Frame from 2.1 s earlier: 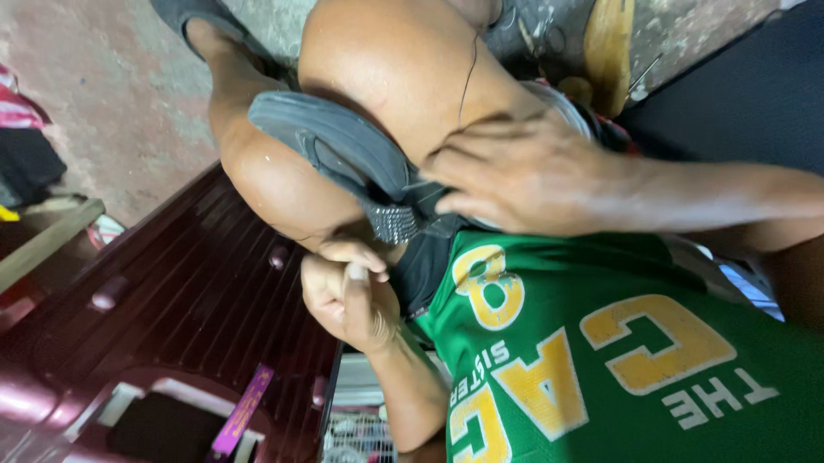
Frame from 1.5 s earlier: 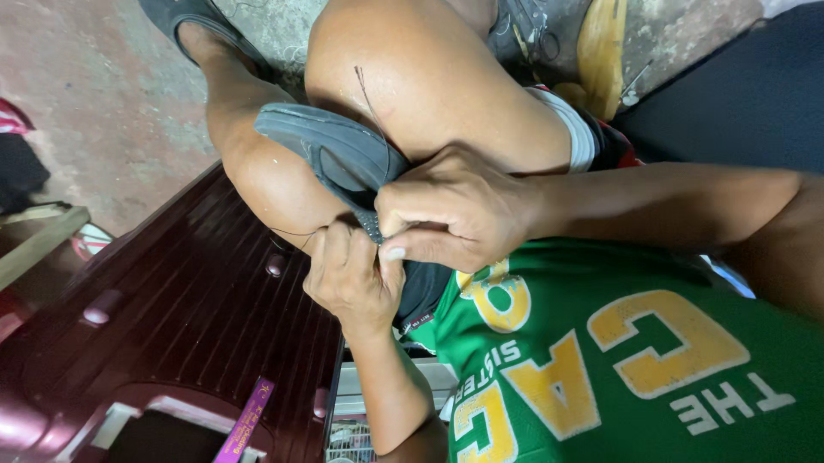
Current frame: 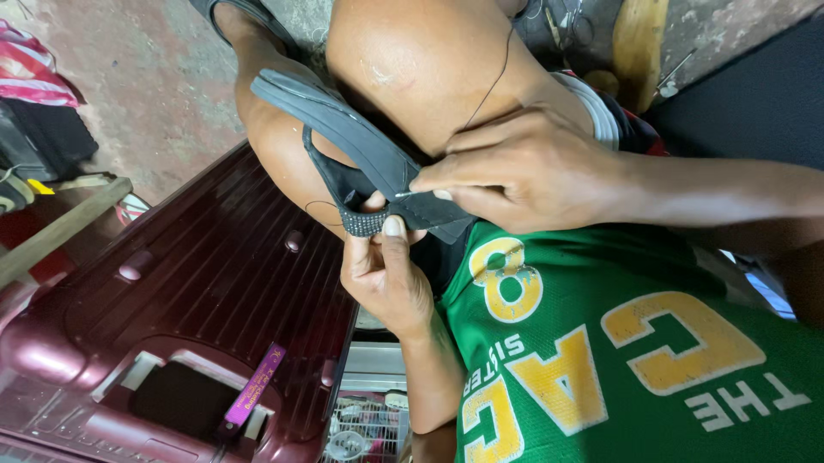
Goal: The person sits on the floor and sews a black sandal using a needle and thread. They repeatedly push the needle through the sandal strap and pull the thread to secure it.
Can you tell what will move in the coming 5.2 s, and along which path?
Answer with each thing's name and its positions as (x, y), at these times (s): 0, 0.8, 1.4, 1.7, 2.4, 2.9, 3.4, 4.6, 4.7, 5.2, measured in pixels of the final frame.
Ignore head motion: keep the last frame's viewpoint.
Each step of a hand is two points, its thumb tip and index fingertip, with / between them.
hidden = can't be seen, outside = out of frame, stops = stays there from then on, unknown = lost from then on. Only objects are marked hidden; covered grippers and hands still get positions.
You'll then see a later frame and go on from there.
black sandal with studded strap: (367, 157) (366, 156) (383, 153) (385, 152) (381, 156) (377, 158) (389, 172) (386, 170) (385, 163) (394, 155)
sewing awl needle with yellow handle: (418, 192) (414, 191) (430, 187) (431, 188) (438, 189) (440, 190) (442, 197) (435, 202) (429, 197) (455, 187)
black thread: (489, 90) (489, 90) (489, 90) (489, 90) (342, 238) (305, 241) (340, 249) (340, 239) (339, 237) (350, 234)
left hand: (390, 219)/(376, 196) (400, 219)/(384, 195) (421, 211)/(404, 191) (424, 211)/(408, 194) (309, 267)/(303, 265) (383, 266)/(380, 265) (394, 246)/(407, 233) (417, 222)/(408, 221) stops
right hand: (455, 194)/(419, 180) (462, 203)/(427, 186) (480, 209)/(442, 177) (469, 202)/(454, 176) (459, 201)/(444, 177) (462, 195)/(454, 180) (478, 200)/(445, 193) (474, 210)/(442, 189) (475, 215)/(452, 192) (465, 204)/(503, 165)

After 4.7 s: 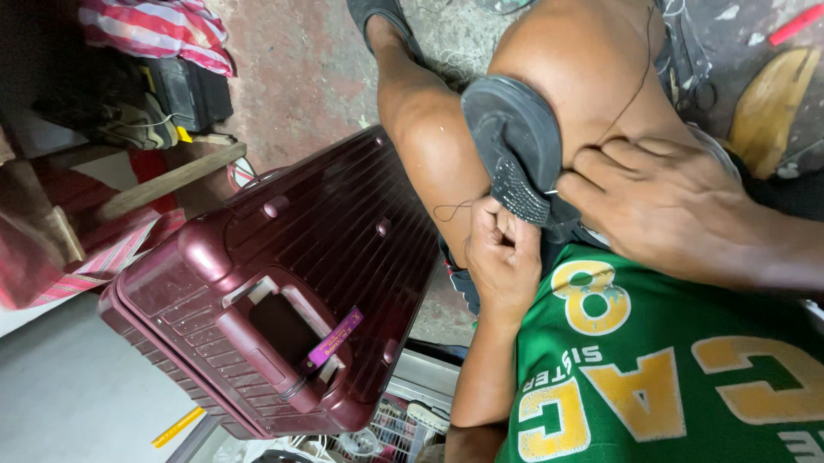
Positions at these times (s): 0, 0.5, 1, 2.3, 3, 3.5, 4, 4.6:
black sandal with studded strap: (519, 154) (527, 150) (538, 138) (531, 146) (516, 151) (514, 140) (530, 145) (516, 148)
sewing awl needle with yellow handle: (554, 192) (581, 188) (617, 182) hidden hidden (591, 216) (627, 197) (594, 185)
black thread: (453, 210) (471, 206) (491, 199) hidden (594, 108) (609, 95) (612, 104) (477, 212)
left hand: (529, 216)/(519, 209) (522, 220)/(516, 215) (586, 223)/(562, 211) (617, 227)/(577, 172) (605, 221)/(528, 165) (570, 232)/(531, 195) (506, 210)/(499, 205) (467, 233)/(435, 218)
right hand: (593, 218)/(577, 191) (586, 205)/(633, 179) (638, 195)/(661, 175) (599, 225)/(590, 208) (713, 62)/(699, 24) (609, 205)/(573, 147) (584, 243)/(595, 150) (563, 231)/(572, 126)

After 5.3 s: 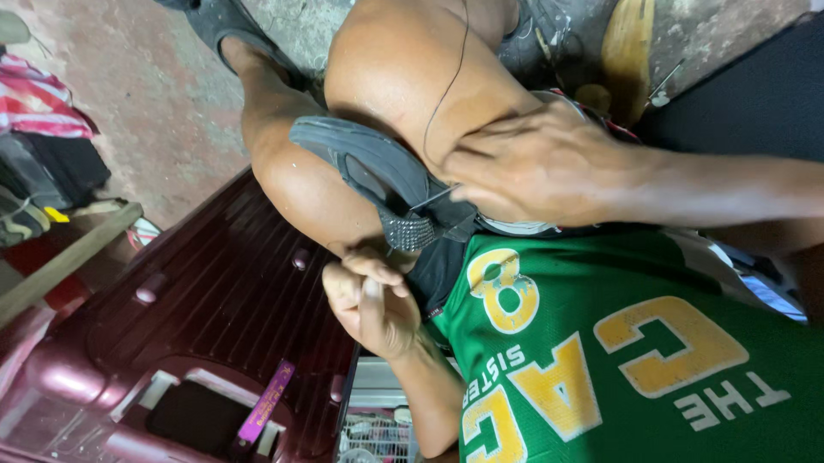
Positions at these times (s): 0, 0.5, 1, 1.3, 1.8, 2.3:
sewing awl needle with yellow handle: (444, 193) (442, 220) (487, 179) (445, 208) (426, 241) (444, 208)
black thread: (444, 96) (453, 96) (331, 249) (336, 245) (339, 251) (374, 258)
left hand: (371, 275)/(372, 282) (407, 237)/(388, 236) (402, 241)/(392, 255) (414, 232)/(400, 254) (418, 238)/(406, 274) (353, 278)/(328, 277)
right hand: (464, 206)/(449, 170) (457, 223)/(451, 197) (495, 196)/(491, 180) (434, 226)/(438, 217) (420, 226)/(438, 218) (429, 214)/(432, 210)

